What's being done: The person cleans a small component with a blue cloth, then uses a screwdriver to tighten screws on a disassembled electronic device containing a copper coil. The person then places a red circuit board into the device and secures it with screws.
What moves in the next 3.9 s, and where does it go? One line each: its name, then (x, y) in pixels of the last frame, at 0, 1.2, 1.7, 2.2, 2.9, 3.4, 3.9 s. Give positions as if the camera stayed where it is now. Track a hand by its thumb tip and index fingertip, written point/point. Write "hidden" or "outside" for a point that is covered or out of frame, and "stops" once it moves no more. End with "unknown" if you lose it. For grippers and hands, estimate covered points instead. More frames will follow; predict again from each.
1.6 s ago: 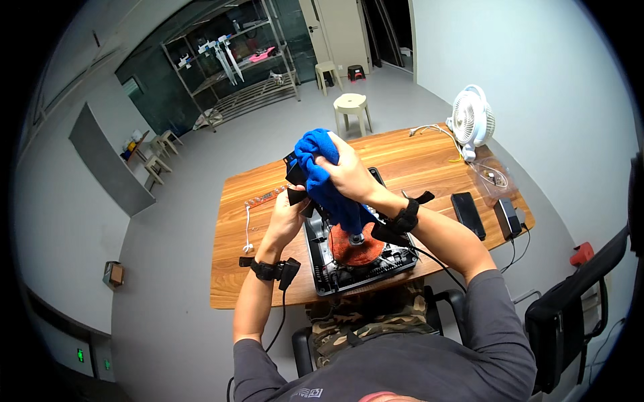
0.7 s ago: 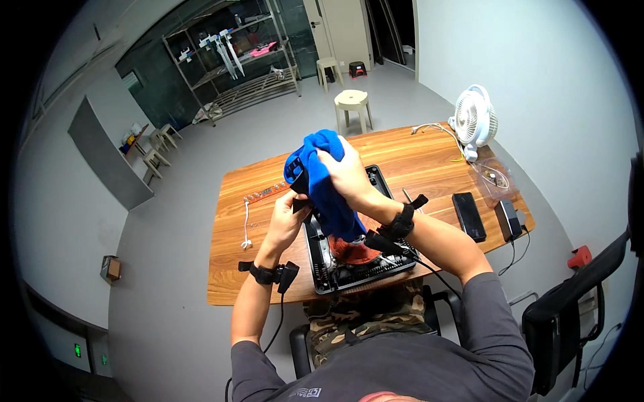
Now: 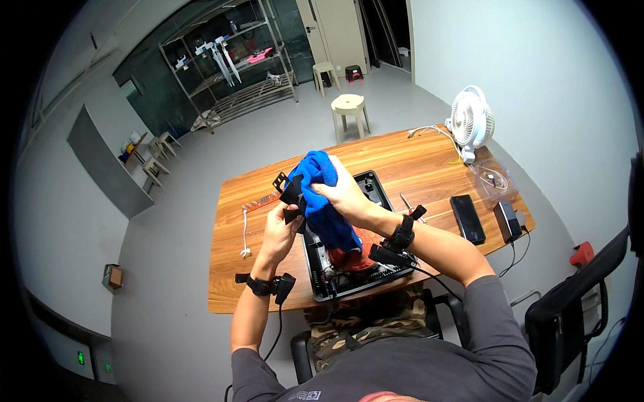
blue cloth: (322, 196) (315, 199) (320, 182) (306, 185) (307, 183) (291, 185) (306, 187)
small black cooling fan with bracket: (292, 195) (286, 200) (286, 194) (275, 189) (277, 192) (270, 185) (279, 186)
left hand: (301, 212)/(298, 208) (290, 214)/(292, 202) (283, 205)/(286, 194) (280, 203)/(279, 198) (279, 205)/(281, 201) (283, 186)/(279, 186) (290, 189)/(283, 188)
right hand: (312, 184)/(313, 161) (305, 189)/(306, 164) (315, 165)/(322, 146) (299, 192)/(303, 156) (317, 198)/(303, 164) (294, 205)/(285, 168) (303, 189)/(300, 159)

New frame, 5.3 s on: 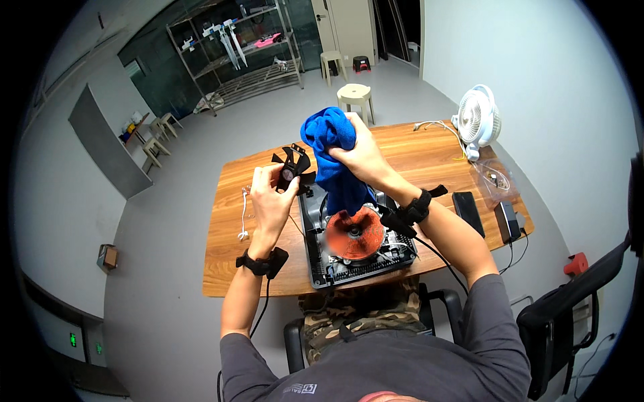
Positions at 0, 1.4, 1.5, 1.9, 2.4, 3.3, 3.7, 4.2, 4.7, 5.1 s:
blue cloth: (333, 153) (360, 142) (362, 142) (333, 166) (335, 165) (419, 166) (424, 163) stops
small black cooling fan with bracket: (292, 171) (300, 172) (303, 171) (313, 178) (312, 178) (322, 180) (353, 179) (361, 187) (363, 193) (363, 196)
left hand: (296, 179)/(283, 168) (305, 181)/(295, 168) (309, 180)/(298, 167) (321, 187)/(314, 168) (320, 187)/(313, 166) (320, 190)/(315, 175) (342, 192)/(338, 178) (353, 200)/(350, 187) (355, 204)/(354, 191) (354, 204)/(355, 193)
right hand: (328, 149)/(333, 120) (364, 120)/(365, 102) (362, 122)/(363, 106) (327, 163)/(329, 133) (335, 159)/(334, 134) (403, 171)/(402, 153) (374, 183)/(365, 165) (374, 190)/(368, 180) (379, 194)/(370, 187) (379, 198)/(373, 189)

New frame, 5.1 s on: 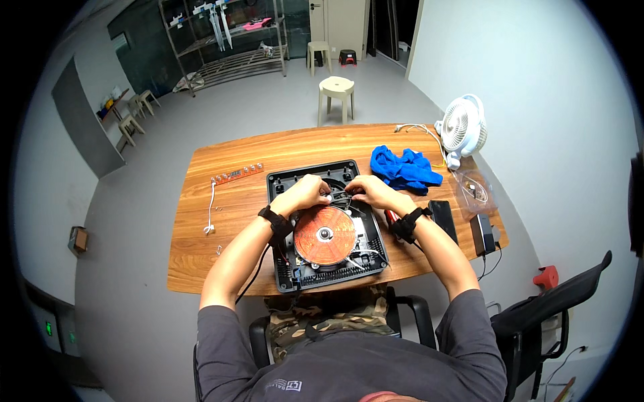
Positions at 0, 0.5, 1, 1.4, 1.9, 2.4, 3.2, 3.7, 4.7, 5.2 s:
left hand: (327, 203)/(328, 191) (295, 201)/(302, 191) (293, 208)/(298, 195) (300, 208)/(299, 198) (301, 209)/(298, 197) (302, 209)/(299, 198) (298, 208)/(298, 197) (283, 216)/(282, 209) (283, 222)/(283, 216) (283, 223)/(282, 216)

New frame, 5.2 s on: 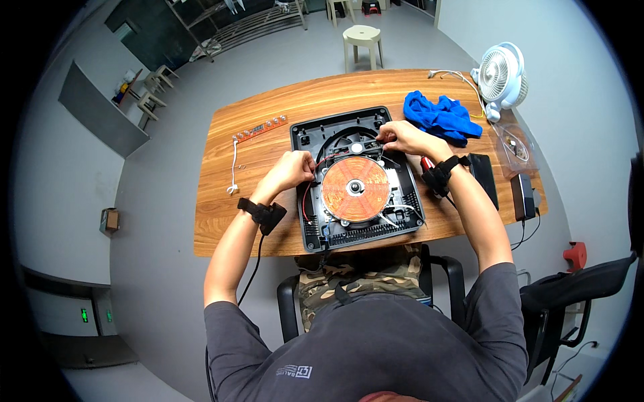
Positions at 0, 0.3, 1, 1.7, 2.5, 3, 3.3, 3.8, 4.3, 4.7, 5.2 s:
left hand: (310, 177)/(310, 169) (309, 178)/(309, 169) (311, 178)/(308, 166) (311, 190)/(312, 184) (317, 229)/(321, 224) (318, 216)/(320, 210) (317, 212)/(317, 206) (317, 212)/(319, 206) (316, 211)/(317, 207) (322, 210)/(319, 205) (323, 210)/(318, 207)

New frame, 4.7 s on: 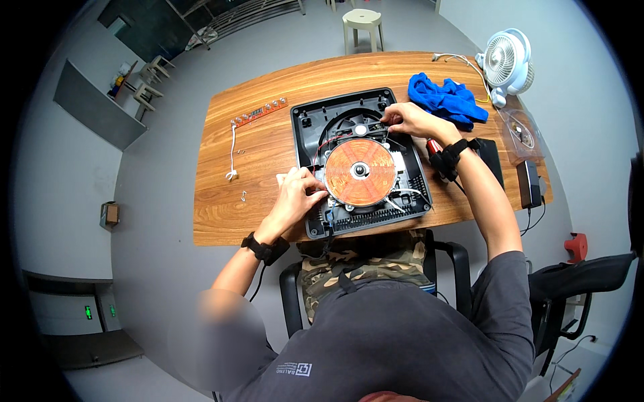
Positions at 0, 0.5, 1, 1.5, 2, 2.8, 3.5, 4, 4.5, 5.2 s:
red and white screwdriver: (434, 149) (434, 149) (434, 149) (434, 149) (434, 149) (434, 149) (434, 149) (433, 145) (401, 134) (388, 145)
small metal screw: hidden hidden hidden hidden hidden hidden hidden hidden (324, 129) (338, 138)
left hand: (324, 194)/(321, 190) (326, 195)/(320, 192) (326, 199)/(320, 195) (324, 197)/(320, 194) (322, 193)/(320, 193) (237, 152)/(235, 148) (243, 146)/(242, 148) (256, 136)/(256, 134) (318, 131)/(320, 128) (332, 139)/(333, 136)
right hand: (389, 131)/(385, 122) (388, 131)/(384, 122) (389, 132)/(385, 123) (388, 132)/(384, 123) (390, 131)/(385, 123) (395, 131)/(384, 118) (431, 137)/(440, 125) (429, 146)/(440, 142) (402, 140)/(400, 127) (389, 152)/(383, 137)

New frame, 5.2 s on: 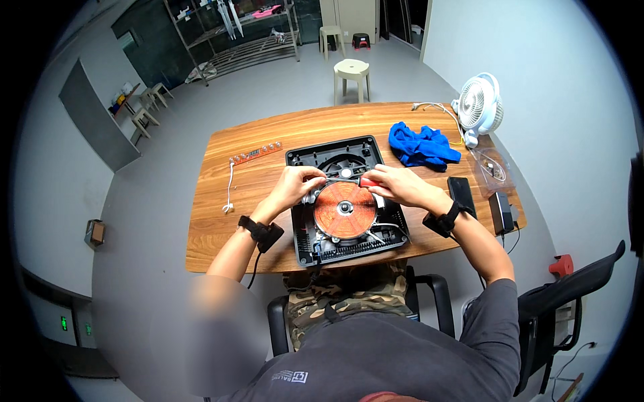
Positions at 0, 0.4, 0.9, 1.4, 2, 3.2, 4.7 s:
red and white screwdriver: (369, 183) (371, 182) (371, 157) (390, 135) (385, 141) (372, 145) (371, 143)
small metal screw: (327, 179) (330, 181) (333, 172) (361, 155) (370, 166) (367, 173) (366, 170)
left hand: (322, 180)/(322, 177) (326, 181)/(327, 177) (330, 175)/(330, 172) (340, 173)/(342, 160) (351, 179)/(347, 170) stops
right hand: (371, 191)/(366, 178) (373, 191)/(368, 178) (384, 163)/(383, 149) (397, 139)/(401, 126) (386, 148)/(389, 133) (368, 142)/(373, 128) (367, 125)/(380, 120)

